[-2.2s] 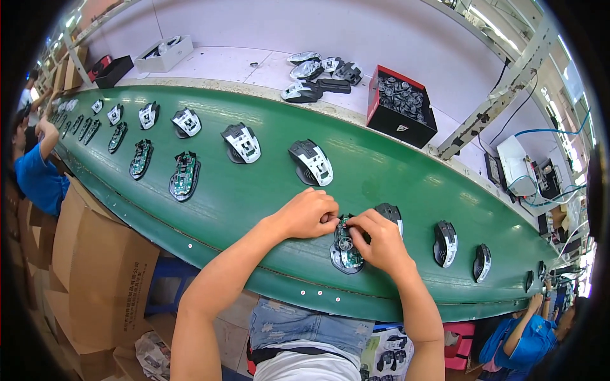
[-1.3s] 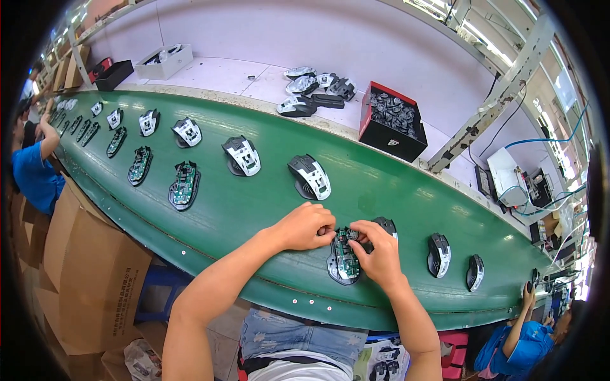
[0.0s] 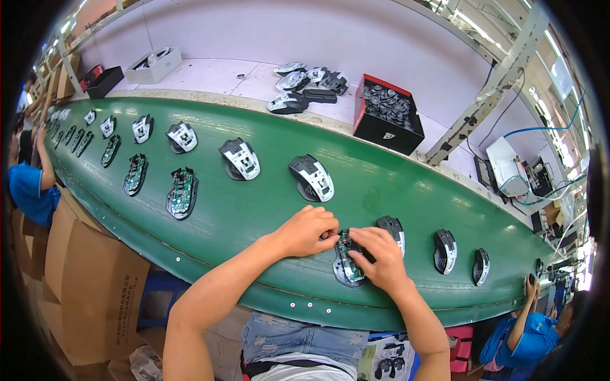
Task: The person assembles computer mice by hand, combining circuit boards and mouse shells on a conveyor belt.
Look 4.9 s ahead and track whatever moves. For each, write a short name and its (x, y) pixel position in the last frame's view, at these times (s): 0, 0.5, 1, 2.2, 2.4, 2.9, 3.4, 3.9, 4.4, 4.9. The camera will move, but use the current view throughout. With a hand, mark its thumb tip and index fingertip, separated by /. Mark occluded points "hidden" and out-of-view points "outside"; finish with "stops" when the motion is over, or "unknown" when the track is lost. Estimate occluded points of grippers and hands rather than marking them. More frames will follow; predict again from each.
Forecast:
mouse base with green circuit board: (349, 260) (355, 262) (373, 272) hidden hidden hidden hidden (392, 267) hidden hidden
black and silver mouse shell: (391, 232) (391, 243) (373, 249) (368, 266) (368, 264) (362, 260) (365, 260) (394, 263) stops
left hand: (335, 242)/(330, 237) (334, 248)/(330, 244) (345, 285)/(362, 274) (332, 250)/(334, 245) (333, 249)/(333, 244) (336, 250)/(337, 245) (341, 255)/(344, 251) (338, 242)/(341, 240) (342, 247)/(346, 244) (343, 254)/(346, 248)
right hand: (353, 252)/(353, 236) (381, 254)/(394, 228) (373, 264)/(383, 239) (372, 275)/(388, 251) (380, 275)/(387, 246) (388, 262)/(385, 241) (387, 259)/(379, 236) (399, 261)/(406, 237) (395, 270)/(396, 241) (409, 257)/(402, 241)

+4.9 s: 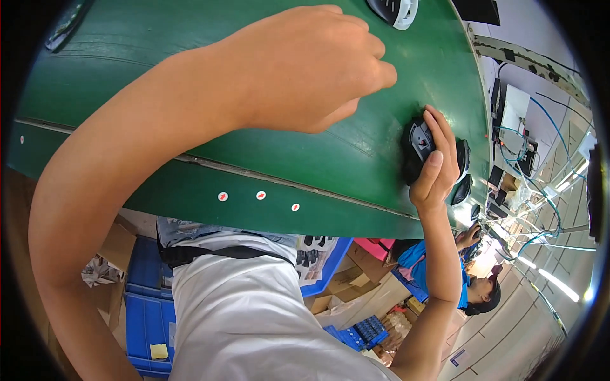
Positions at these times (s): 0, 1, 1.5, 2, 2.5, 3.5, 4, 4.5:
black and silver mouse shell: (419, 148) (427, 149) (429, 147) (423, 145) (421, 144) (424, 154) (424, 159) (420, 161)
left hand: (349, 91)/(358, 81) (355, 90)/(357, 77) (356, 93)/(356, 82) (359, 95)/(359, 83) (360, 100)/(365, 86) (357, 103)/(360, 96) (351, 106)/(354, 100) (355, 120)/(366, 105)
right hand: (440, 149)/(426, 112) (411, 156)/(431, 121) (413, 162)/(426, 125) (407, 149)/(431, 117) (424, 146)/(438, 117) (444, 139)/(456, 113) (450, 144)/(457, 125) (399, 166)/(442, 138)

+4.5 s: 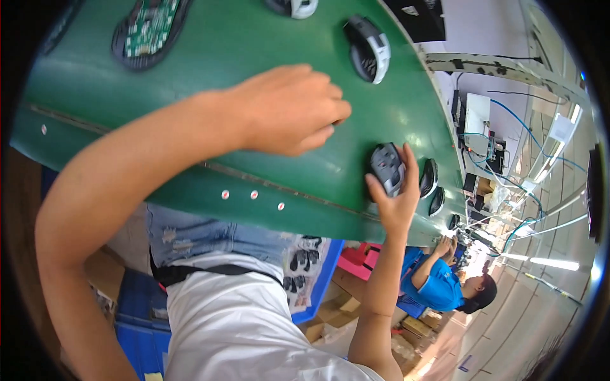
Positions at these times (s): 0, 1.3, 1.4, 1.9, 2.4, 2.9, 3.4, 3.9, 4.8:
mouse base with green circuit board: hidden (361, 163) (371, 159) (368, 155) (346, 170) (323, 185) (337, 185) (334, 187) (336, 212)
black and silver mouse shell: (387, 170) (341, 159) (344, 159) (332, 168) (339, 152) (316, 165) (322, 160) (319, 162) (319, 175)
left hand: (321, 133)/(329, 119) (318, 166)/(357, 145) (318, 168)/(353, 144) (310, 185)/(316, 144) (349, 130)/(342, 117) (306, 181)/(359, 139) (298, 180)/(339, 129) (289, 194)/(329, 134) (284, 205)/(336, 195)
right hand: (368, 176)/(405, 145) (337, 182)/(376, 157) (343, 188)/(380, 160) (347, 184)/(373, 160) (369, 163)/(351, 140) (360, 174)/(335, 150) (312, 199)/(366, 158) (312, 200)/(349, 179) (297, 211)/(335, 212)

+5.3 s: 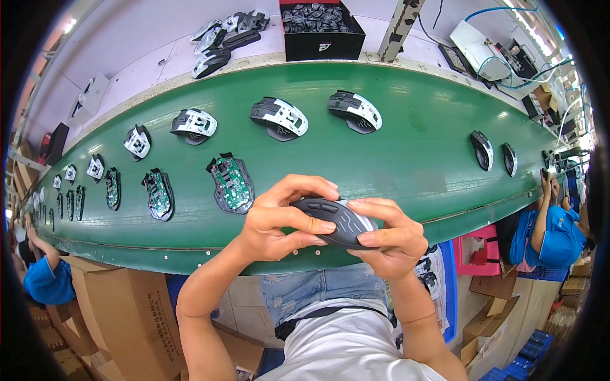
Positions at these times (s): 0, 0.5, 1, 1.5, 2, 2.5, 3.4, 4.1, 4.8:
mouse base with green circuit board: (334, 236) (370, 200) (433, 172) (435, 172) (438, 171) stops
black and silver mouse shell: (335, 222) (370, 192) (433, 167) (441, 168) stops
mouse base with green circuit board: (232, 185) (232, 185) (232, 185) (288, 185) (324, 175) (306, 176) (307, 179) (306, 182) (303, 186)
small black scroll wheel: hidden hidden hidden hidden hidden (322, 105) (319, 145) (299, 150) (295, 153)
left hand: (324, 248)/(331, 229) (333, 220)/(339, 189) (298, 187)/(299, 174) (306, 213)/(298, 157) (335, 207)/(337, 154) (318, 204)/(303, 135) (312, 205)/(303, 144) (315, 210)/(302, 147) (312, 209)/(304, 151)
right hand: (340, 251)/(357, 236) (390, 198)/(408, 188) (427, 177)/(429, 173) (333, 17)/(335, 10) (325, 33)/(330, 28) (332, 112)/(333, 91) (322, 157)/(319, 138) (313, 166)/(314, 146) (311, 165)/(311, 144)

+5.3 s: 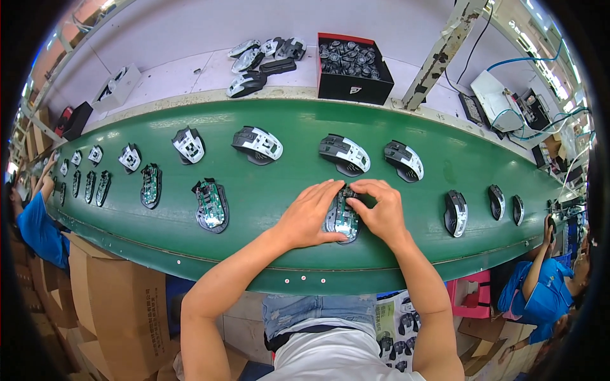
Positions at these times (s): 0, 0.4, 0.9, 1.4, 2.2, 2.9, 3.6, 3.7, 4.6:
mouse base with green circuit board: (343, 215) (344, 216) (333, 211) (343, 226) (343, 226) (419, 215) hidden hidden hidden
black and silver mouse shell: (404, 160) (404, 160) (404, 160) (385, 193) (348, 221) (420, 209) hidden hidden hidden
mouse base with green circuit board: (212, 206) (212, 206) (212, 206) (212, 206) (212, 206) (212, 206) (212, 206) (212, 206) (314, 230)
small black scroll wheel: (347, 192) (346, 191) (325, 204) (325, 204) hidden hidden hidden hidden hidden
left hand: (343, 239)/(341, 182) (342, 238)/(342, 185) (328, 217)/(311, 189) (308, 199)/(307, 190) (309, 209)/(305, 204) (310, 198)/(306, 195) (305, 186)/(301, 183) (302, 182)/(298, 179) (322, 248)/(303, 192)
right hand: (351, 200)/(355, 188) (353, 198)/(351, 185) (351, 142)/(356, 123) (379, 203)/(390, 173) (351, 198)/(360, 169) (418, 198)/(422, 177) (342, 74)/(354, 69) (341, 71)/(351, 70) (345, 105)/(331, 96)

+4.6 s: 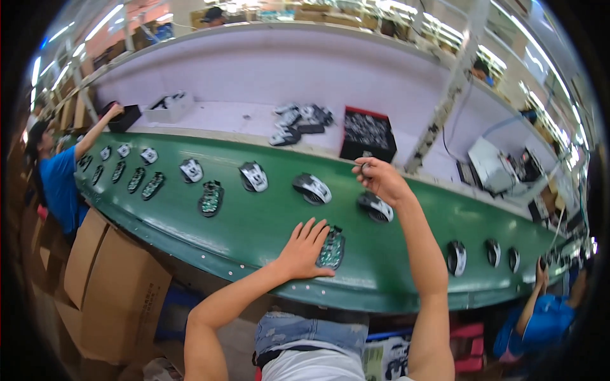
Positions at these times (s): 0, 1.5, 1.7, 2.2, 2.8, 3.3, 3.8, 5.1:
mouse base with green circuit board: (331, 250) (350, 235) (349, 238) (349, 242) (349, 241) (346, 242) (344, 242) (341, 242)
small black scroll wheel: (365, 170) (380, 226) (360, 228) (359, 232) (360, 232) (354, 231) (351, 231) (347, 233)
small black scroll wheel: hidden (394, 238) (378, 239) (376, 239) hidden hidden (372, 240) (384, 229)
left hand: (332, 273)/(325, 227) (347, 261)/(348, 229) (344, 272)/(346, 235) (346, 274)/(343, 244) (344, 275)/(343, 246) (342, 274)/(340, 247) (338, 271)/(337, 245) (331, 272)/(330, 247)
right hand: (364, 168)/(355, 162) (374, 232)/(383, 223) (360, 236)/(364, 223) (360, 238)/(363, 225) (360, 238)/(365, 228) (358, 239)/(356, 221) (353, 239)/(356, 228) (364, 222)/(367, 214)

